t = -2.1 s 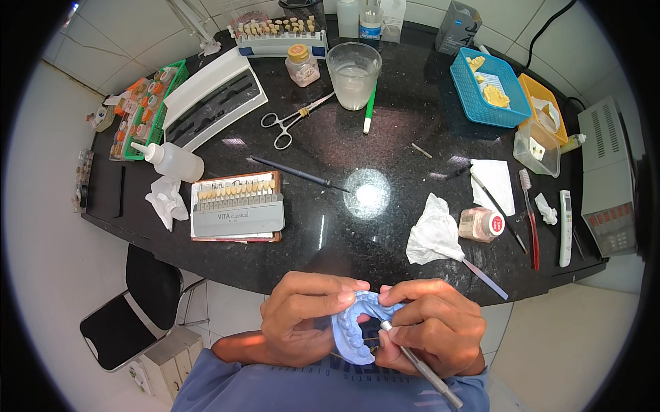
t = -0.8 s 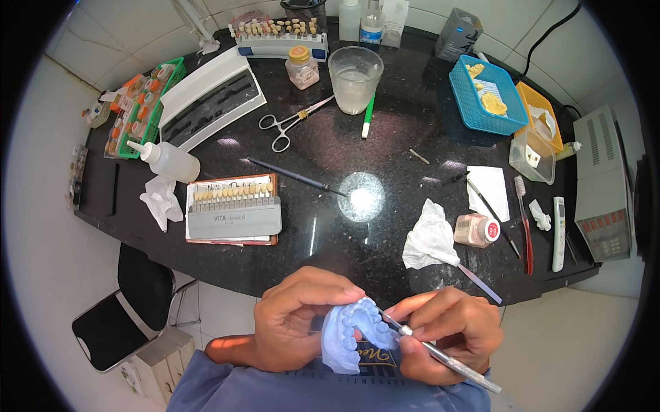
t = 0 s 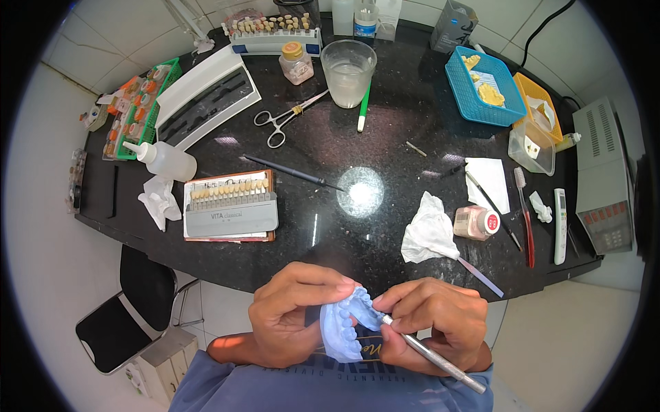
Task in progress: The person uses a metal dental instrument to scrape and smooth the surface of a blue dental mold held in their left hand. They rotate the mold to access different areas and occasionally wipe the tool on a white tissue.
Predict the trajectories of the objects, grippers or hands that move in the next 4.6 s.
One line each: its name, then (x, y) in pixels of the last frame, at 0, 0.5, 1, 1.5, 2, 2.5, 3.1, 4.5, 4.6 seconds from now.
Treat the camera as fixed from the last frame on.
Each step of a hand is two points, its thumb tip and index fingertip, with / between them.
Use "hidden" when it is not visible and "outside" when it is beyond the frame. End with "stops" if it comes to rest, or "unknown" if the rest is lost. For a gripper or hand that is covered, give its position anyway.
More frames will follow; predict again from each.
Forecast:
blue dental mold: (342, 317) (348, 315) (359, 311) (340, 302) (340, 308) (342, 308) (343, 310) (352, 314) (353, 314)
metal scalpel: (428, 351) (429, 350) (432, 370) (412, 349) (395, 347) (395, 347) (397, 348) (408, 350) (408, 350)
left hand: (361, 322)/(347, 291) (349, 307)/(352, 289) (353, 303)/(362, 283) (363, 300)/(336, 273) (362, 307)/(328, 279) (366, 304)/(331, 285) (364, 305)/(335, 290) (372, 311)/(349, 293) (371, 311)/(349, 293)
right hand: (379, 326)/(398, 326) (386, 331)/(398, 321) (390, 331)/(386, 312) (367, 320)/(390, 320) (359, 337)/(375, 326) (355, 340)/(369, 324) (358, 341)/(372, 325) (366, 343)/(386, 330) (366, 343)/(386, 330)

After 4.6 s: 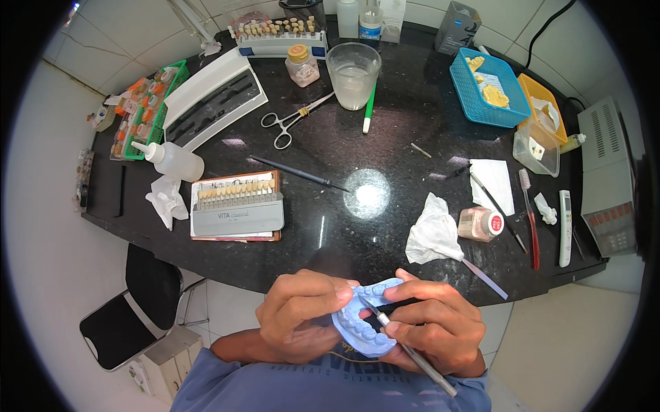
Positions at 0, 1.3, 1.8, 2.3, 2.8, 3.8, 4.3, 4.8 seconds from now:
metal scalpel: (410, 350) (423, 347) (421, 346) (424, 340) (418, 344) stops
left hand: (375, 311)/(352, 292) (371, 313)/(356, 279) (365, 311)/(357, 280) (366, 308)/(354, 275) (372, 300)/(348, 279) (379, 310)/(358, 288) (375, 312)/(353, 285) (378, 311)/(358, 290)
right hand: (369, 343)/(389, 330) (383, 334)/(395, 324) (382, 339)/(395, 325) (389, 326)/(402, 317) (379, 326)/(397, 319) (375, 335)/(400, 327) (377, 336)/(398, 325) (376, 342)/(399, 327)

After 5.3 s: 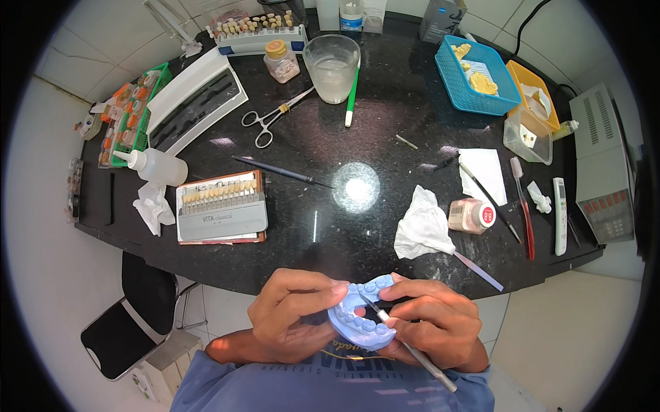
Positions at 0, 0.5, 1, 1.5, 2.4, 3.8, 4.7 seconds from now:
blue dental mold: (352, 310) (354, 312) (358, 314) (356, 309) (369, 274) (364, 271) (370, 273)
metal scalpel: (412, 348) (420, 351) (431, 352) (455, 323) (429, 274) (419, 319) (420, 320)
left hand: (367, 311)/(348, 289) (363, 314)/(348, 287) (365, 318)/(353, 290) (372, 318)/(346, 286) (343, 264)/(364, 236) (320, 270)/(363, 240) (327, 276)/(367, 239)
right hand: (373, 345)/(390, 327) (378, 345)/(395, 328) (392, 340)/(403, 330) (418, 306)/(429, 291) (381, 265)/(390, 242) (371, 311)/(390, 298) (372, 313)/(388, 299)

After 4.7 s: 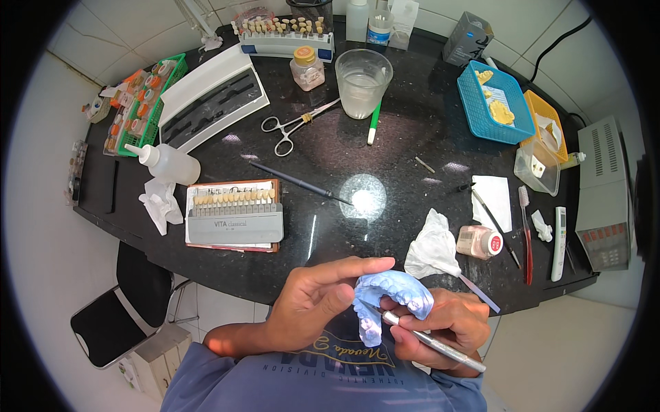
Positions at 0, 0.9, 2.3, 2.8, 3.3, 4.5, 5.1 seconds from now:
blue dental mold: (386, 294) hidden (385, 286) (385, 284) (368, 293) (364, 300) (370, 302)
metal scalpel: (428, 339) (428, 343) (433, 347) (437, 344) (436, 350) (436, 355) (439, 356)
right hand: (382, 330)/(401, 319) (385, 333)/(409, 330) (393, 330)/(411, 327) (397, 328)/(415, 324) (398, 335)/(415, 332) (399, 335)/(416, 335) (400, 334)/(421, 334)

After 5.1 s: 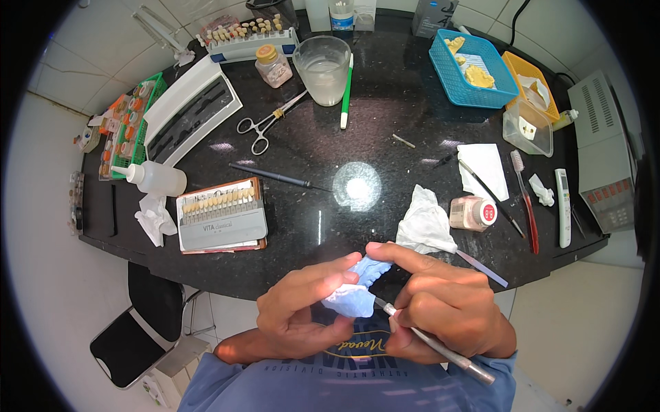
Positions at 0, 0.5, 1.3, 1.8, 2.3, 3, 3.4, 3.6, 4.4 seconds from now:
blue dental mold: (356, 288) (361, 274) (368, 284) (376, 287) stops
metal scalpel: (435, 341) (470, 310) (429, 312) (431, 315) (434, 316) (434, 315) (430, 311) (431, 313) (436, 314)
left hand: (357, 317)/(337, 276) (343, 308)/(338, 237) (327, 287)/(366, 254) (337, 287)/(373, 257) stops
right hand: (391, 320)/(412, 318) (432, 312)/(449, 295) (389, 307)/(405, 300) (393, 312)/(407, 305) (397, 311)/(411, 300) (395, 313)/(408, 303) (393, 309)/(405, 300) (393, 309)/(405, 300) (399, 308)/(409, 303)

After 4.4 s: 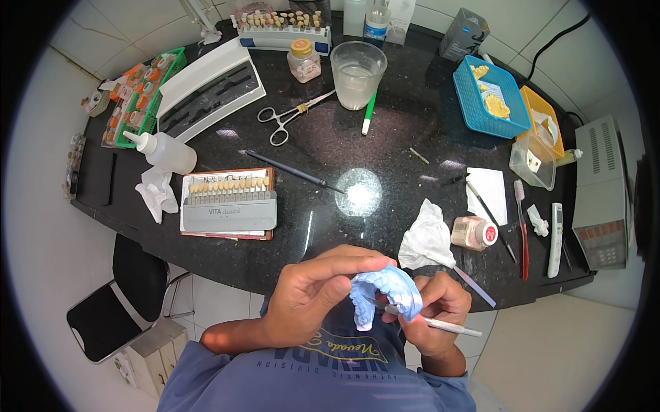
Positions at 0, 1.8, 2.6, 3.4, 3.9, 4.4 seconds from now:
blue dental mold: (383, 288) (366, 261) (357, 258) (340, 260) (357, 274) (371, 286)
metal scalpel: (433, 322) (526, 266) (480, 326) (425, 290) (449, 335) (458, 340)
red toothbrush: (523, 229) (523, 219) (446, 259) (406, 220) (398, 216) (398, 216)
left hand: (348, 286)/(379, 262) (358, 299)/(347, 213) (359, 290)/(342, 240) (351, 295)/(320, 260) (349, 308)/(332, 240) (345, 316)/(345, 251)
right hand: (399, 313)/(408, 310) (532, 239)/(536, 231) (460, 286)/(462, 264) (413, 253)/(429, 230) (394, 323)/(421, 309) (389, 318)/(404, 307)

